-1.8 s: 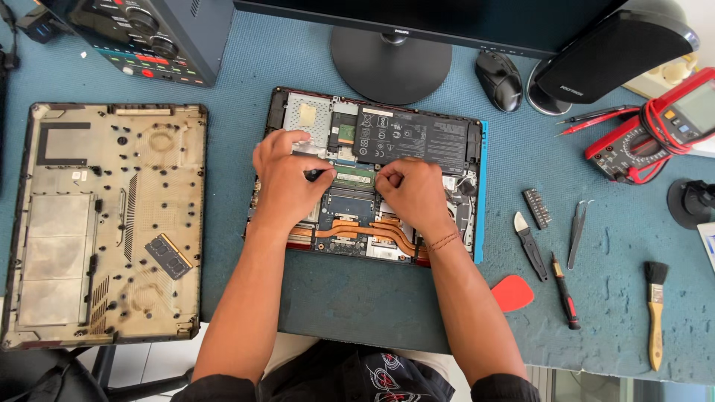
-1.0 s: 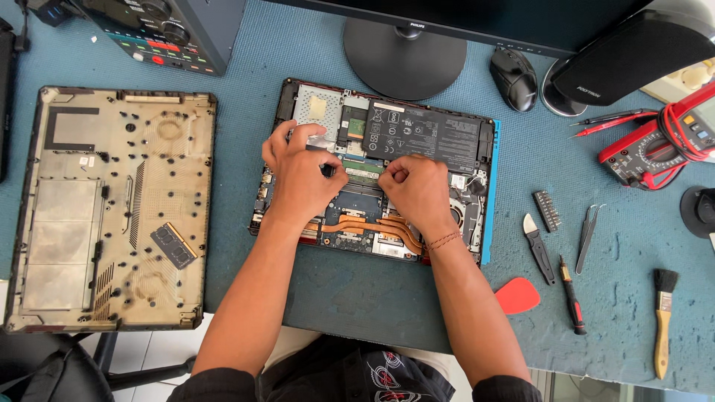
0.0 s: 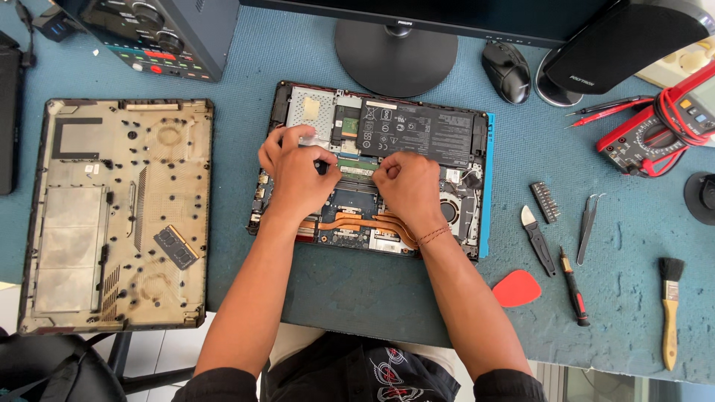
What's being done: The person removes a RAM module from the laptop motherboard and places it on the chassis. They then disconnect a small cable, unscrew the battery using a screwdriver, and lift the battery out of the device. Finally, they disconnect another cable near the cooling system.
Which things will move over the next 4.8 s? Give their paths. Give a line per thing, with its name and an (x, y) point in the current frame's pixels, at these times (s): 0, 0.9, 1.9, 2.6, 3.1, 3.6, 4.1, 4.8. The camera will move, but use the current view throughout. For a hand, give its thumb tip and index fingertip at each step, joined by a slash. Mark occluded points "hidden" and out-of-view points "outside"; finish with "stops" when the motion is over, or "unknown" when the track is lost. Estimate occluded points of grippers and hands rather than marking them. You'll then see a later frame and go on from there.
green RAM module: (357, 169) (358, 168) (359, 168) (362, 156) (361, 201) (362, 208) (354, 212) (220, 232)
left hand: (335, 169)/(333, 167) (336, 164)/(337, 163) (337, 164)/(337, 162) (339, 152)/(340, 150) (341, 212)/(341, 206) (347, 221)/(343, 218) (337, 220)/(322, 215) (225, 273)/(183, 250)
right hand: (383, 173)/(382, 172) (385, 172)/(381, 171) (384, 167)/(379, 164) (391, 153)/(383, 151) (379, 214)/(381, 206) (382, 212)/(394, 197) (376, 214)/(380, 204) (231, 216)/(220, 210)

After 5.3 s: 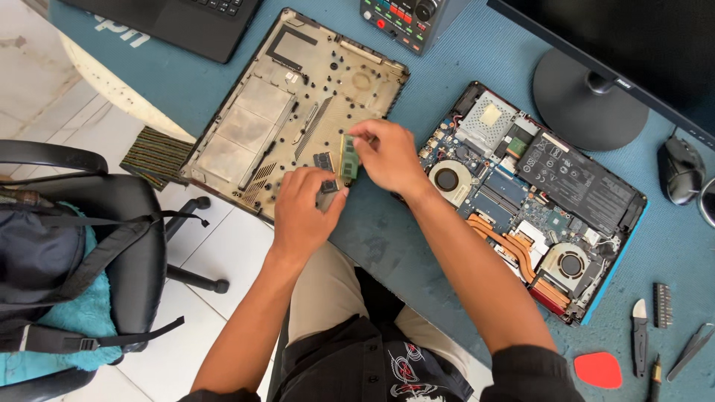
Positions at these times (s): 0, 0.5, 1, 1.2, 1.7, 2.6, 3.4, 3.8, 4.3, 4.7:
green RAM module: (350, 159) (340, 143) (338, 147) (342, 142) (337, 131) (342, 133) stops
black RAM module: (325, 170) (324, 172) (324, 174) (324, 171) (324, 172) (316, 126) (314, 123) (312, 117) (309, 123) (311, 123)
left hand: (343, 189)/(334, 178) (337, 188)/(326, 171) (338, 182)/(326, 166) (336, 180)/(323, 163) (324, 196)/(328, 148) (310, 148)/(319, 107) (313, 146)/(302, 114) (308, 138)/(287, 112) (313, 144)/(297, 114) (317, 146)/(311, 107)
right hand: (359, 139)/(352, 132) (349, 124)/(339, 123) (342, 124)/(334, 125) (344, 122)/(336, 122) (343, 110)/(335, 109) (345, 110)/(341, 112) (350, 111)/(344, 108) (348, 115)/(343, 109) (344, 114)/(343, 107) (342, 111)/(344, 105)

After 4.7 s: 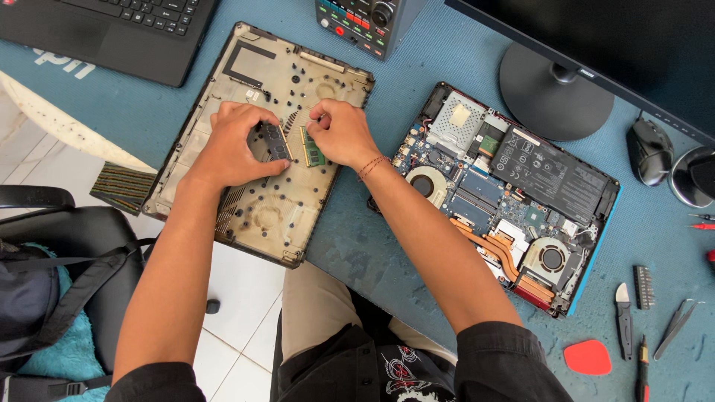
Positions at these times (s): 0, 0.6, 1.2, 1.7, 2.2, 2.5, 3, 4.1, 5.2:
black RAM module: (277, 143) (292, 138) (301, 148) stops
left hand: (286, 167)/(275, 126) (307, 157)/(277, 121) (306, 172)/(286, 125) (305, 170)/(298, 125) (359, 140)/(357, 140) (426, 177)/(430, 186) (401, 183)/(407, 176) (406, 182)/(406, 168) (407, 192)/(414, 170)
right hand: (309, 126)/(311, 119) (291, 122)/(311, 105) (293, 131)/(302, 107) (307, 124)/(312, 105) (461, 172)/(462, 159) (565, 248)/(568, 248) (574, 259)/(583, 258) (575, 259)/(584, 258) (574, 252)/(584, 258)

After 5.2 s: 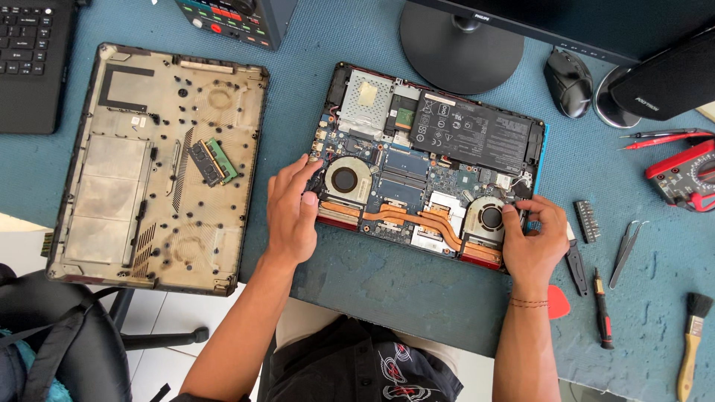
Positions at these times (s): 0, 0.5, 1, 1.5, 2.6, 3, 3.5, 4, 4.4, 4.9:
opened laptop with exposed motherboard: (427, 165) (426, 167) (427, 167) (420, 165) (423, 163) (430, 155) stops
left hand: (311, 196)/(322, 166) (337, 194)/(325, 168) (335, 190)/(321, 169) (336, 189)/(321, 170) (324, 131)/(321, 134) (318, 125)/(321, 113) (308, 132)/(312, 115) (311, 129)/(314, 112) stops
right hand: (511, 207)/(520, 210) (511, 208)/(519, 208) (515, 210)/(522, 206) (521, 216)/(522, 208) (536, 190)/(535, 180) (547, 191)/(558, 173) (556, 200)/(573, 181) (558, 199)/(574, 180) (561, 201)/(575, 183) (556, 198)/(568, 181)

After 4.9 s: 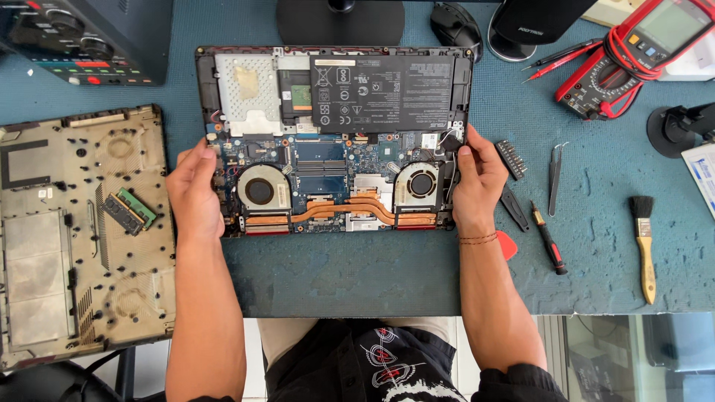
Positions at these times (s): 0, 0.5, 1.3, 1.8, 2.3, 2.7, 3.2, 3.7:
opened laptop with exposed motherboard: (336, 142) (337, 145) (339, 145) (339, 154) stops
left hand: (211, 152)/(208, 135) (211, 159)/(202, 139) (220, 155)/(212, 137) (231, 162)/(221, 143) (249, 156)/(222, 148) (398, 188)/(392, 162) (406, 184)/(394, 155) (407, 187)/(398, 163)
right hand: (465, 148)/(470, 129) (459, 152)/(472, 132) (448, 156)/(466, 132) (436, 162)/(454, 139) (438, 159)/(455, 139) (427, 154)/(426, 149) (409, 155)/(406, 151) (409, 160)/(409, 155)

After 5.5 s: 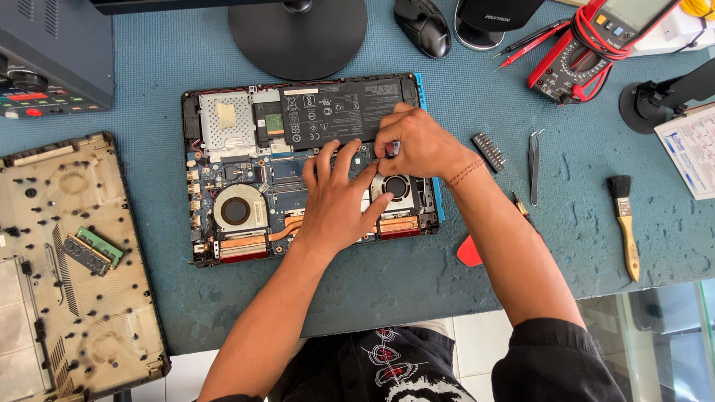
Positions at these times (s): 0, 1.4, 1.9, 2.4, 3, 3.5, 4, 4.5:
left hand: (387, 195)/(375, 169) (389, 193)/(373, 167) (391, 192)/(373, 166) (391, 192)/(374, 166) (393, 191)/(375, 160) (402, 182)/(390, 160) (389, 170)/(393, 162) (300, 172)/(317, 175)
right hand: (382, 162)/(387, 158) (386, 160)/(386, 162) (381, 163)/(385, 161) (385, 163)/(390, 161) (413, 158)/(408, 146) (429, 153)/(425, 144) (424, 150)/(420, 143) (419, 158)/(418, 158)

